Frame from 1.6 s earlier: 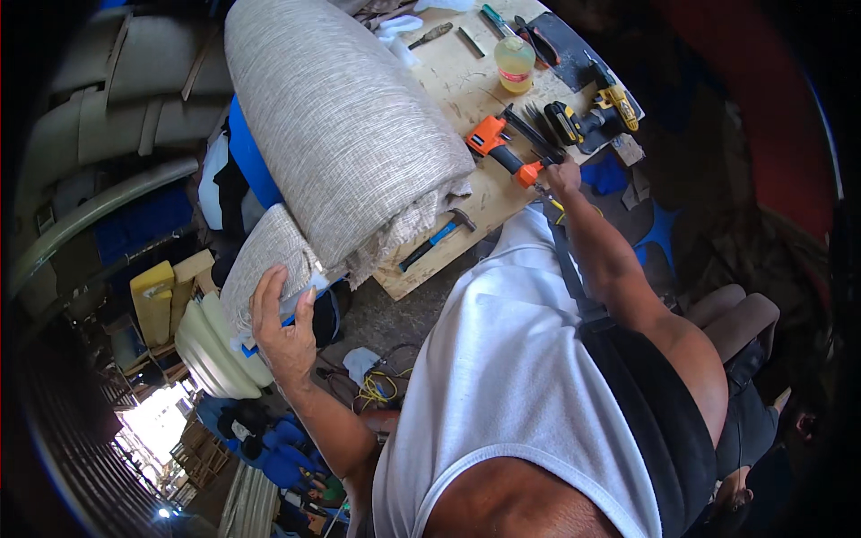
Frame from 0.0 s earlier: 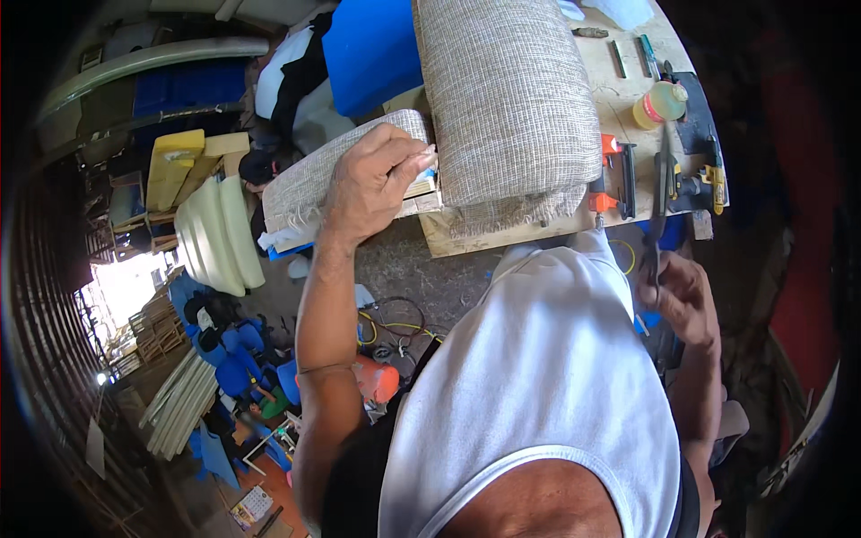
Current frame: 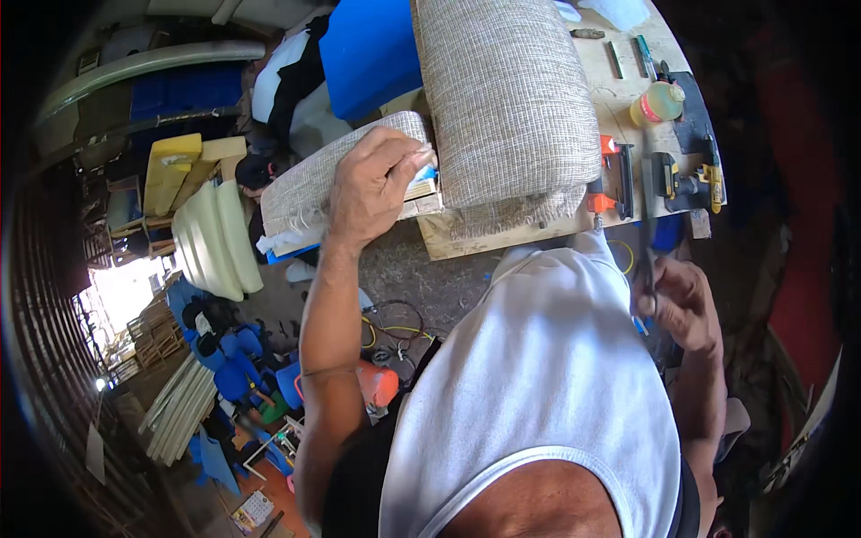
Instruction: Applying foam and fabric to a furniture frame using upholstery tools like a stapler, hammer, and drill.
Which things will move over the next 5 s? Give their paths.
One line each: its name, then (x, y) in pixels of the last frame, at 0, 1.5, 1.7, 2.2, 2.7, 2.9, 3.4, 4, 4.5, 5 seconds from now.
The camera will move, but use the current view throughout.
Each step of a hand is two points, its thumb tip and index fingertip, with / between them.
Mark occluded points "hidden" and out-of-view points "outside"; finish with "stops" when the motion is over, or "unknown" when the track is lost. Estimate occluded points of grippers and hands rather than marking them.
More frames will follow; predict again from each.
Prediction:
dark metal scissors: (647, 229) (381, 196) (389, 211) (367, 196) (391, 217) (406, 226) (433, 243) (596, 317) (642, 218) hidden
beige woven armrest fabric: (320, 186) (349, 175) (356, 174) (345, 177) (351, 177) stops
left hand: (422, 162)/(416, 155) (422, 206)/(428, 193) (431, 205)/(434, 194) (431, 212)/(434, 198) (437, 220)/(442, 209) (438, 219)/(442, 208) (428, 216)/(434, 207) (457, 276)/(463, 258) (443, 280)/(439, 267) (433, 276)/(429, 270)
right hand: (641, 304)/(639, 295) (430, 239)/(426, 302) (431, 258)/(427, 316) (410, 222)/(417, 294) (429, 255)/(435, 304) (436, 258)/(446, 303) (448, 270)/(451, 302) (586, 340)/(578, 340) (638, 242)/(641, 246) (568, 208)/(576, 188)

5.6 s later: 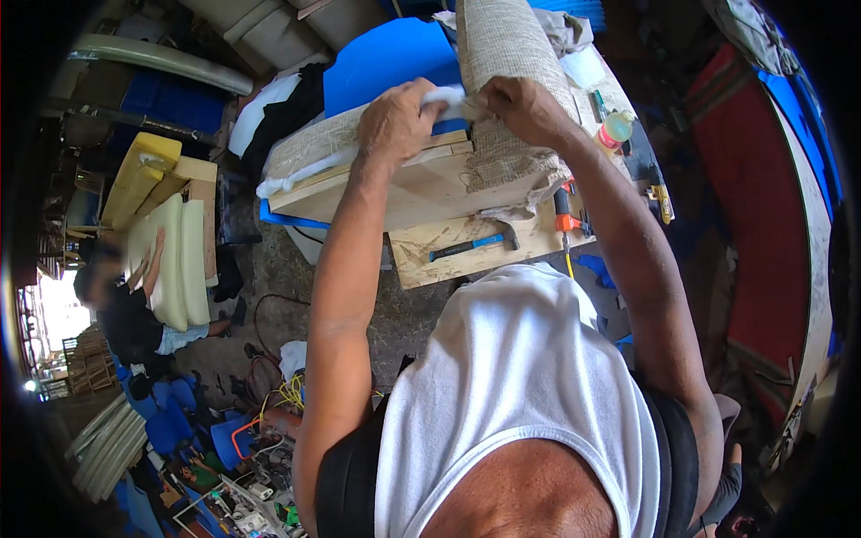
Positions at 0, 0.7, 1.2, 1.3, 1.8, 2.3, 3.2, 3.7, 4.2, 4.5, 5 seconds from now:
blue-handled claw hammer: (476, 243) (476, 243) (476, 243) (507, 249) (475, 257) (593, 229) (541, 153) (610, 86) (531, 186) (530, 298) (517, 219)
beige woven armrest fabric: (336, 137) (324, 140) (315, 141) stops
white padding sheet: (437, 101) (394, 106) (390, 104) (392, 108) (428, 106) (434, 101) (438, 102) (441, 99) (446, 95) (425, 99) (377, 128)
left hand: (445, 113)/(427, 93) (445, 152)/(437, 125) (445, 155)/(426, 118) (438, 153)/(423, 124) (434, 122)/(422, 106) (421, 103)/(411, 86) (422, 104)/(413, 87) (427, 101)/(419, 85) (426, 97)/(420, 79) (412, 102)/(404, 83) (375, 120)/(373, 102)
right hand: (484, 97)/(484, 99) (575, 277)/(579, 282) (536, 263)/(536, 257) (507, 273)/(501, 266) (482, 255)/(489, 249) (607, 249)/(623, 223) (560, 193)/(582, 142) (595, 133)/(605, 82) (543, 210)/(556, 172) (529, 311)/(534, 302) (488, 234)/(488, 234)

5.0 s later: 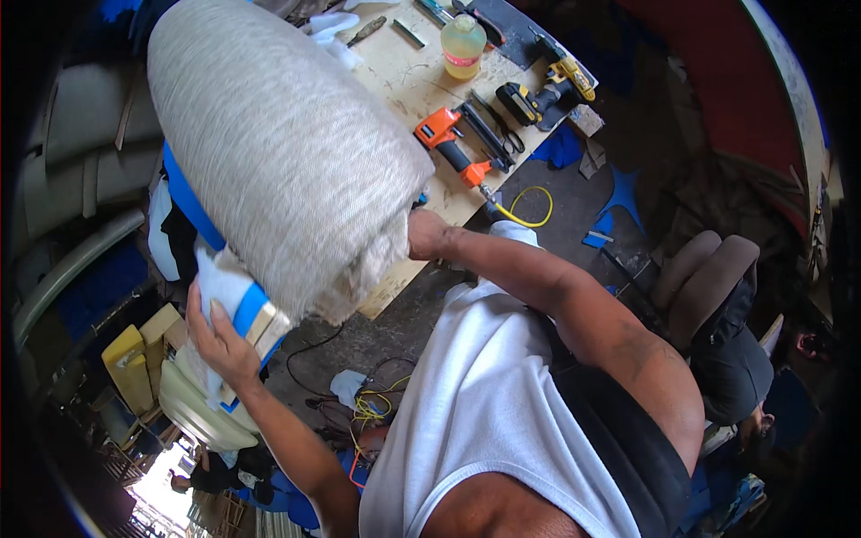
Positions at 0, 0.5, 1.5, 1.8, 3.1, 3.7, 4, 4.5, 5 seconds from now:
blue-handled claw hammer: (421, 200) (406, 254) stops
yellow and black cordless drill: (549, 94) (549, 94) (549, 94) (549, 94) (549, 94) (549, 94) (569, 99) (606, 133) (515, 354)
white padding sheet: (222, 285) (220, 320) (207, 319) (219, 318) (211, 302) stops
small dark screw: hidden hidden hidden hidden hidden (205, 354) (200, 353) (191, 351) (245, 366)
left hand: (211, 306)/(195, 284) (210, 330)/(193, 311) (267, 338)/(232, 325) (237, 349)/(235, 330) (291, 314)/(267, 300) (197, 355)/(195, 343) (197, 353)/(194, 345) (198, 357)/(179, 347) (313, 364)/(315, 353)
right hand: (402, 242)/(402, 239) (514, 87)/(513, 88) (480, 76)/(471, 70) (504, 63)/(504, 58) (299, 297)/(289, 299) (539, 113)/(544, 121) (542, 89)/(546, 102) (587, 140)/(589, 137) (496, 369)/(497, 349)

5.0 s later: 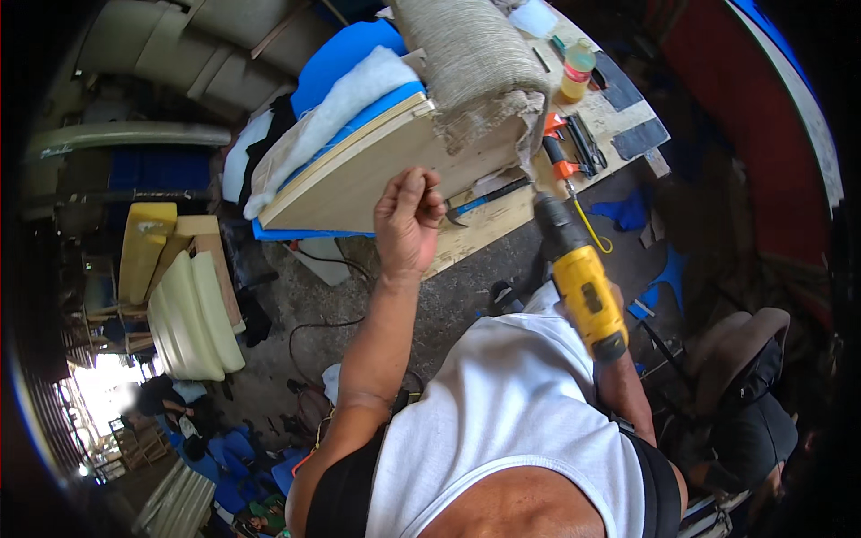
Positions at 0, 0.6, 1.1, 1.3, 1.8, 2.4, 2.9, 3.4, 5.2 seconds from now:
yellow and black cordless drill: (583, 286) (548, 285) (554, 279) (552, 283) (484, 247) (473, 239) (488, 239) (504, 243) (602, 263)
small dark screw: (346, 149) (437, 181) (445, 182) (447, 183) (420, 129) (415, 126) (428, 130) (441, 128) hidden
left hand: (410, 180)/(417, 173) (404, 166)/(426, 172) (418, 163)/(437, 171) (426, 162)/(445, 171) (418, 140)/(431, 132) (386, 144)/(377, 132) (389, 105)/(376, 120) (382, 103)/(378, 112) (414, 118)/(377, 122)
right hand: (559, 303)/(567, 277) (516, 307)/(525, 279) (531, 299)/(528, 261) (530, 289)/(527, 249) (474, 261)/(479, 215) (467, 248)/(471, 209) (486, 247)/(483, 227) (497, 251)/(494, 236) (587, 286)/(596, 270)

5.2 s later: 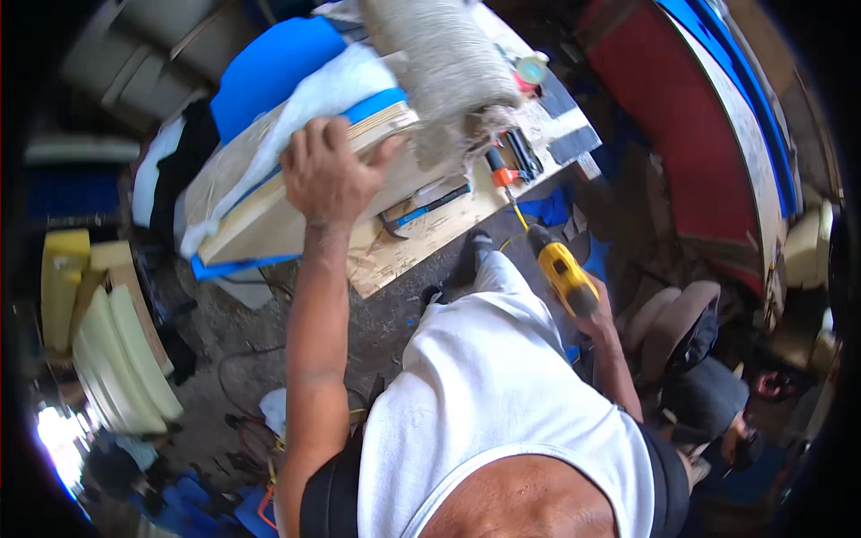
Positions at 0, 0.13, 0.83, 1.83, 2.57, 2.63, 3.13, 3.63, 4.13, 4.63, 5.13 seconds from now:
yellow and black cordless drill: (564, 272) (568, 253) (534, 134) hidden hidden hidden hidden hidden hidden (545, 133) (545, 133)
beige woven armrest fabric: (235, 164) (235, 164) (235, 164) (269, 144) (252, 159) (250, 159) (262, 171) (284, 155) (296, 145) (307, 146) (316, 155)
left hand: (390, 132)/(344, 134) (385, 144)/(331, 141) (331, 110)/(276, 85) (165, 255)/(166, 239) (215, 238)/(222, 241) (223, 236)/(222, 240) (230, 263)/(217, 255) (397, 244)/(381, 215) (439, 182)/(428, 167) (391, 149)/(339, 130) (249, 77)/(278, 79)
right hand: (548, 293)/(553, 276) (555, 276)/(563, 264) (541, 163)/(540, 139) (414, 130)/(391, 92) (283, 215)/(241, 176) (278, 204)/(243, 162) (295, 214)/(278, 210) (446, 89)/(411, 65) (417, 119)/(425, 107) (438, 155)/(448, 142) (450, 167)/(458, 150)

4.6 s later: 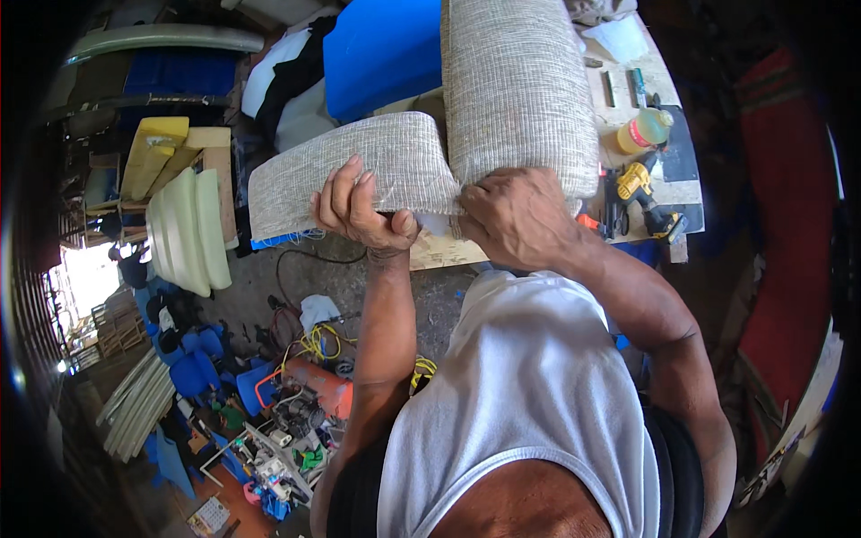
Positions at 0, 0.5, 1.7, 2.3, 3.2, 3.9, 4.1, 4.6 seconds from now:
beige woven armrest fabric: (357, 164) (362, 177) (318, 186) (332, 187) (332, 170) (310, 181) (318, 176) (387, 193)
left hand: (408, 217)/(371, 176) (248, 174)/(288, 153) (441, 154)/(462, 137) (436, 188)/(475, 135) (438, 202)/(459, 187) (444, 201)/(465, 180) (439, 223)/(459, 180) (429, 218)/(436, 204)
right hand: (469, 224)/(485, 212) (478, 237)/(492, 225) (472, 193)/(499, 210) (492, 213)/(487, 250) (485, 273)/(489, 252) (470, 218)/(483, 218) (462, 227)/(454, 239) (466, 220)/(473, 225)

